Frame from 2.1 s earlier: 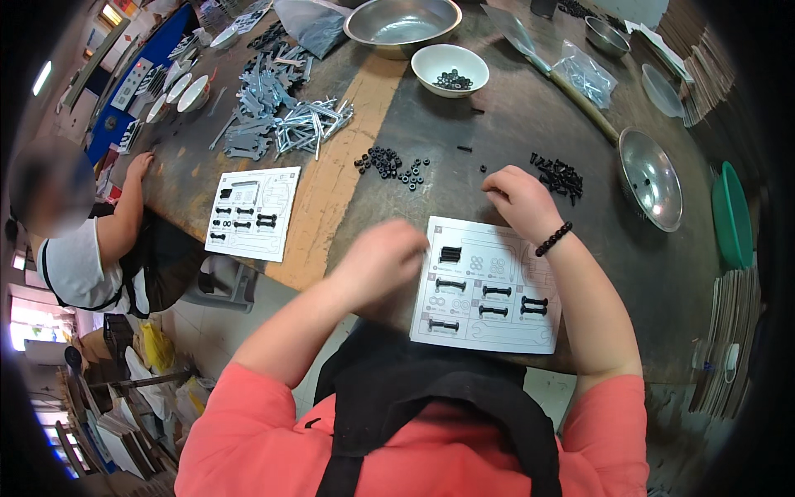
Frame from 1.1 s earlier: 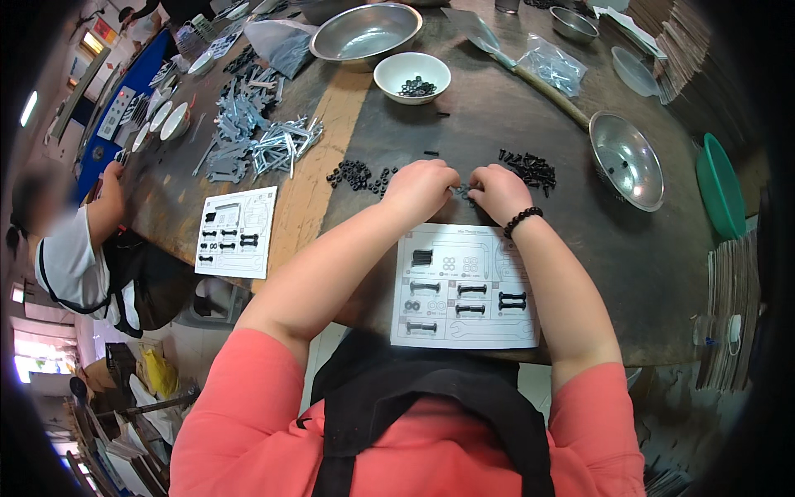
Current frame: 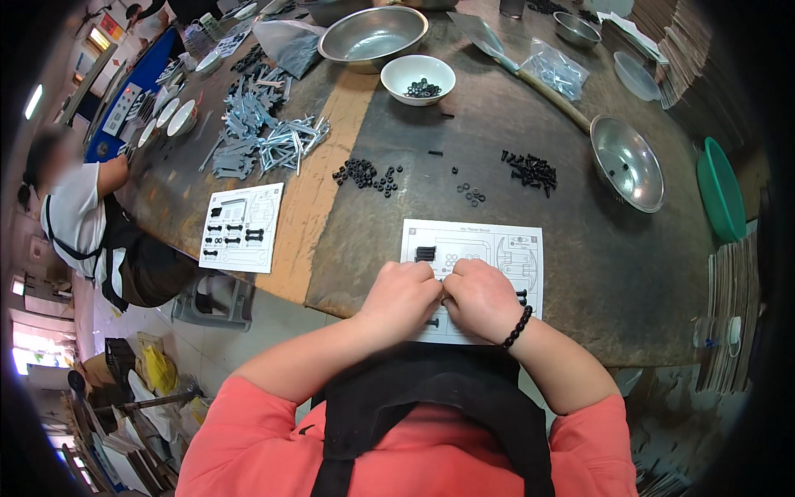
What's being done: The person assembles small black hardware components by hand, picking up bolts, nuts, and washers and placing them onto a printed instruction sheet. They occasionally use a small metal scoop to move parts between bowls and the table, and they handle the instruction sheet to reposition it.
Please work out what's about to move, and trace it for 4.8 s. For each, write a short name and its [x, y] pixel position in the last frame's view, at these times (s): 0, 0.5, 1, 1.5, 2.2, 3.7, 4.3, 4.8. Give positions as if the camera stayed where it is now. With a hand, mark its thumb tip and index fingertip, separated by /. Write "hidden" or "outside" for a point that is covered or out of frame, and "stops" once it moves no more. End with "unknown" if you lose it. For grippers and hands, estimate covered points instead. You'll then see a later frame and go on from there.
printed instruction sheet with parts: [472, 278] [472, 278] [472, 278] [472, 278] [472, 278] [472, 278] [454, 279] [366, 271]
left hand: [429, 303]/[432, 297] [418, 319]/[429, 306] [418, 318]/[430, 305] [383, 253]/[391, 242] [302, 137]/[306, 137] [403, 252]/[401, 237] [375, 322]/[378, 309] [291, 288]/[302, 280]
right hand: [452, 296]/[454, 296] [454, 317]/[450, 309] [454, 317]/[449, 309] [501, 292]/[489, 279] [537, 274]/[530, 263] [539, 291]/[537, 279] [519, 302]/[517, 288] [485, 307]/[482, 288]

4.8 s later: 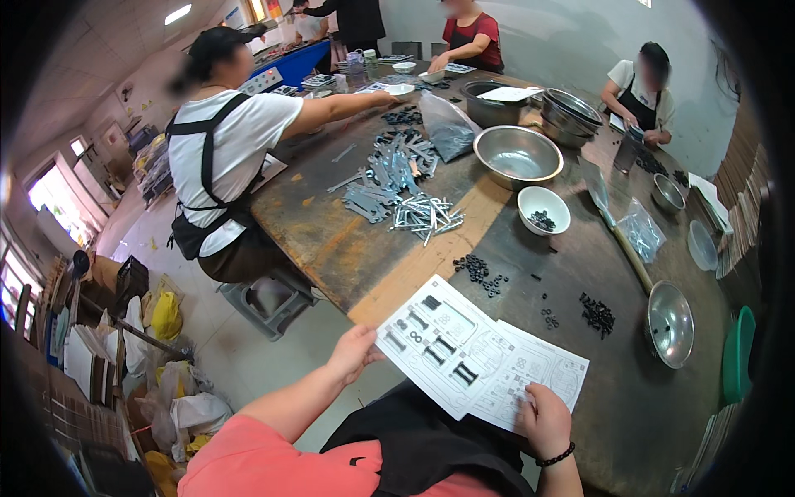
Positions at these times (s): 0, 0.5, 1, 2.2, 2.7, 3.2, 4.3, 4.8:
printed instruction sheet with parts: [443, 345] [372, 294] [347, 273] [340, 267] stops
silver hex key: hidden hidden hidden hidden [538, 302] [545, 359] [535, 355] [535, 355]
left hand: [373, 330]/[384, 329] [309, 289]/[318, 286] [288, 266]/[293, 263] [434, 221]/[434, 220] [514, 292]/[519, 285] [528, 355]/[531, 352] [528, 277]/[533, 276] [539, 271]/[544, 265]
right hand: [526, 407]/[529, 392] [535, 404]/[537, 392] [535, 401]/[538, 390] [545, 410]/[546, 401] [545, 404]/[543, 397] [540, 403]/[541, 395] [574, 353]/[572, 346] [572, 349]/[570, 343]

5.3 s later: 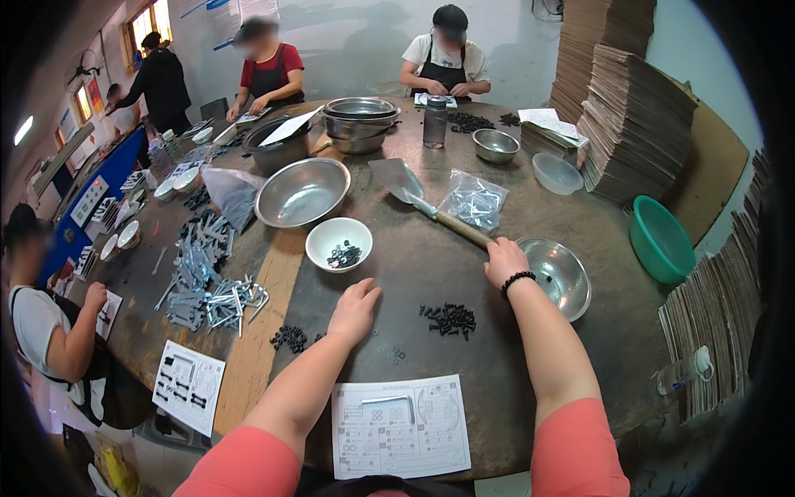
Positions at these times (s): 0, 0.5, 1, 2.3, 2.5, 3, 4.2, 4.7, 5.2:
metal scoop with wooden handle: [435, 214] [435, 216] [419, 208] [518, 157] [521, 161] [519, 163] [514, 146] [510, 163] [466, 265]
right hand: [488, 262]/[490, 254] [491, 253]/[493, 254] [444, 254]/[447, 258] [540, 196]/[537, 181] [538, 210]/[538, 190] [534, 215]/[536, 193] [528, 182]/[533, 182] [535, 230]/[541, 215] [502, 330]/[498, 314]

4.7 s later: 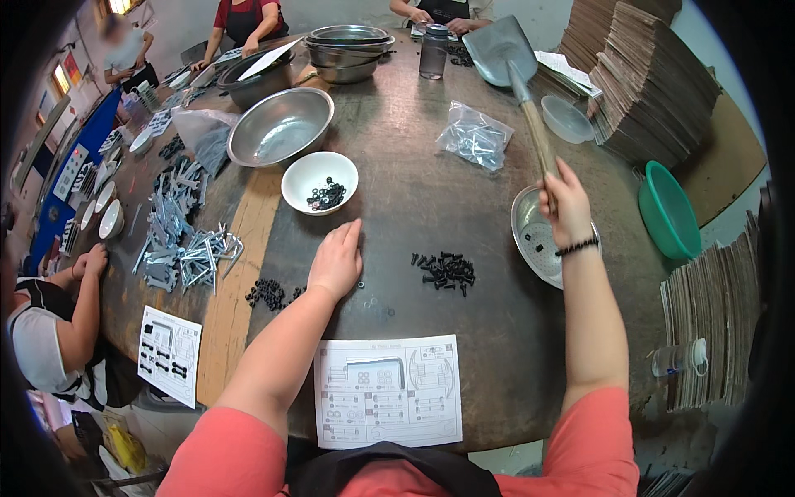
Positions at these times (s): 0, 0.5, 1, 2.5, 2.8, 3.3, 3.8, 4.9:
metal scoop with wooden handle: [525, 99] [469, 207] [475, 215] stops
left hand: [356, 251]/[358, 223] [353, 249]/[358, 224] [357, 247]/[361, 239] [360, 249]/[360, 245] [359, 249]/[360, 245] [358, 249]/[358, 244] [356, 248]/[357, 243] [351, 246]/[360, 239]
right hand: [549, 178]/[555, 162] [505, 287]/[501, 267] [506, 290]/[499, 274] [493, 299]/[494, 278] stops

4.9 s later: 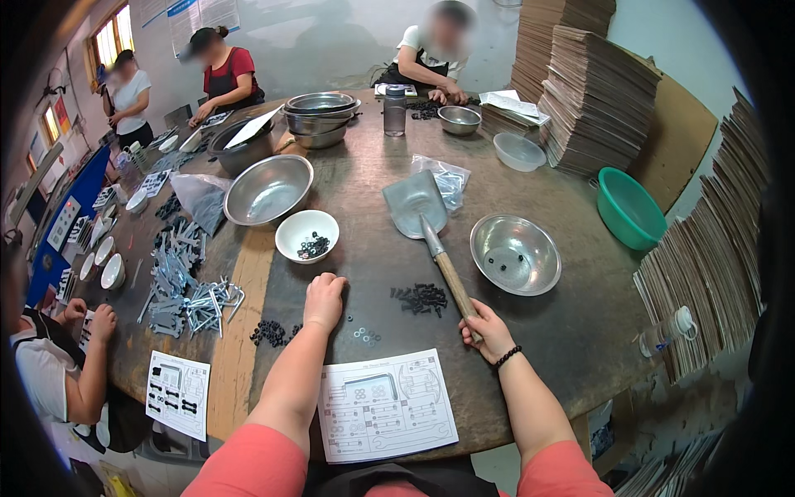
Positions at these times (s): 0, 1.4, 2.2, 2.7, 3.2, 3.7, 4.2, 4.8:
left hand: [337, 291]/[345, 284] [341, 288]/[342, 283] [348, 292]/[345, 287] [391, 294]/[398, 286] [372, 351]/[375, 343] [374, 413]/[377, 406] [373, 396]/[376, 381] [388, 300]/[388, 300]
right hand: [467, 320]/[466, 302] [468, 322]/[470, 300] [471, 316]/[478, 296] [400, 309]/[408, 306] [414, 305]/[415, 306] [402, 396]/[402, 395] [416, 373]/[412, 367] [407, 294]/[407, 293]

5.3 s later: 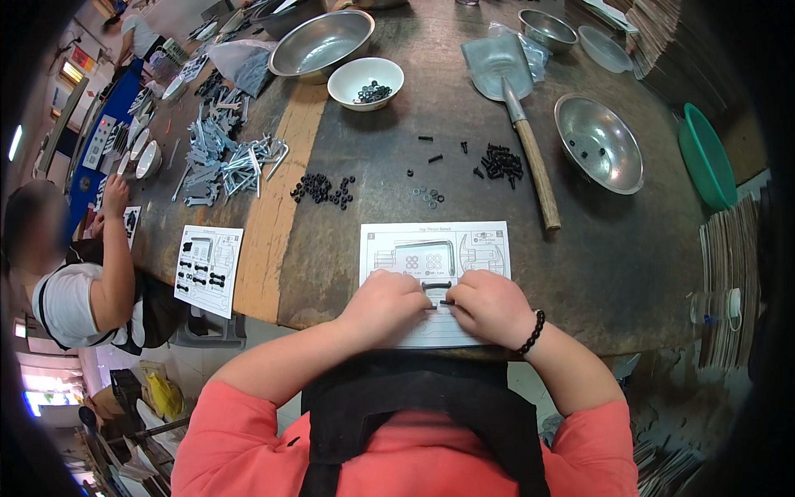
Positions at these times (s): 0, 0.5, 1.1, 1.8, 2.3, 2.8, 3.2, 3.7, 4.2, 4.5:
short black bolt: hidden hidden hidden [469, 190] [469, 190] [472, 254] [471, 302] stops
short black bolt: hidden hidden hidden [493, 196] [493, 196] [490, 258] [486, 303] stops
left hand: [418, 311]/[425, 303] [424, 303]/[429, 288] [455, 160]/[460, 155] [459, 294]/[464, 291] [464, 289]/[466, 277] [463, 192]/[458, 185] [462, 304]/[464, 296] [463, 304]/[466, 294] [481, 169]/[481, 159] [474, 170]/[473, 166]
right hand: [456, 304]/[457, 301] [464, 284]/[460, 274] [473, 170]/[474, 174] [491, 296]/[488, 288] [494, 289]/[491, 278] [493, 191]/[496, 190] [491, 306]/[494, 302] [492, 301]/[493, 297] [487, 181]/[494, 176] [490, 183]/[495, 179]

